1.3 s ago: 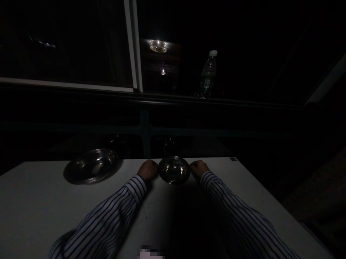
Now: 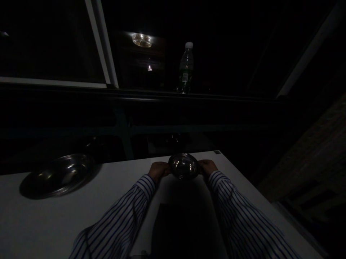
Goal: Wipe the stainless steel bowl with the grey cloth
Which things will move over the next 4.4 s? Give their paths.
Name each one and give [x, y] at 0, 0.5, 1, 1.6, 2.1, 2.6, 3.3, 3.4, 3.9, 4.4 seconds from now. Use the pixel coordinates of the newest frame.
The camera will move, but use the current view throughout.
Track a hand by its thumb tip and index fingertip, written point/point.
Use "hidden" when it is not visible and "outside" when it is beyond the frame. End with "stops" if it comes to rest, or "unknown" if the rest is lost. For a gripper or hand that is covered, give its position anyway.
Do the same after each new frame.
left hand: [169, 168]/[170, 168] [157, 184]/[158, 186] [120, 246]/[126, 253] outside outside [55, 242]/[65, 240] [23, 190]/[36, 186] [24, 190]/[39, 185] [24, 191]/[38, 186] [22, 190]/[36, 183]
right hand: [196, 159]/[195, 162] [194, 192]/[191, 187] [183, 211]/[180, 199] unknown

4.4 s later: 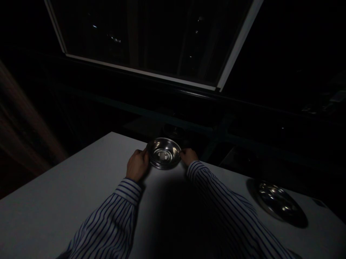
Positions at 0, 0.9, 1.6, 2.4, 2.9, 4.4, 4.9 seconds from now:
wide-rimmed stainless steel bowl: [164, 153] [175, 153] [216, 197] [240, 209] [240, 208] [240, 208] [226, 204]
grey cloth: hidden hidden hidden [267, 242] [268, 235] [255, 230] [256, 206]
left hand: [148, 152]/[149, 149] [157, 149]/[155, 148] [197, 190]/[193, 181] [229, 209]/[223, 195] [260, 247]/[267, 232] [271, 228]/[266, 223] [209, 188]/[200, 189]
right hand: [178, 152]/[179, 155] [196, 162]/[199, 159] [250, 213]/[245, 212] [297, 243]/[282, 232] [302, 244]/[293, 235] [285, 237]/[267, 204] [282, 209]/[269, 203]

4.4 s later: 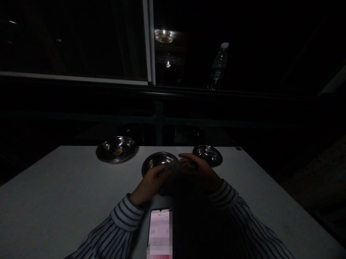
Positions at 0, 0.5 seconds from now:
grey cloth: [177, 178] [184, 163]
left hand: [173, 171]/[177, 170] [146, 163]/[144, 166]
right hand: [181, 172]/[178, 158] [189, 158]/[187, 158]

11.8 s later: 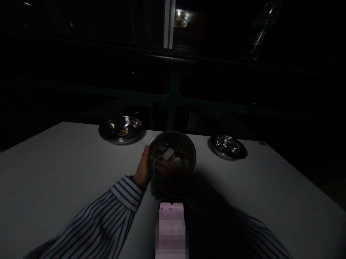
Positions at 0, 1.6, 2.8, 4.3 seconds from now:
grey cloth: [168, 178] [169, 177] hidden [162, 175]

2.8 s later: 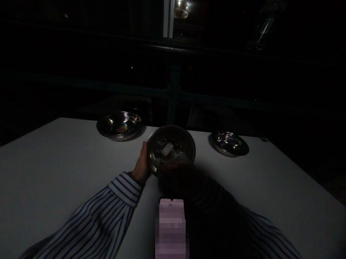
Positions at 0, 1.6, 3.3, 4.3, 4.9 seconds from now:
grey cloth: hidden [161, 171] [176, 168] hidden [178, 163]

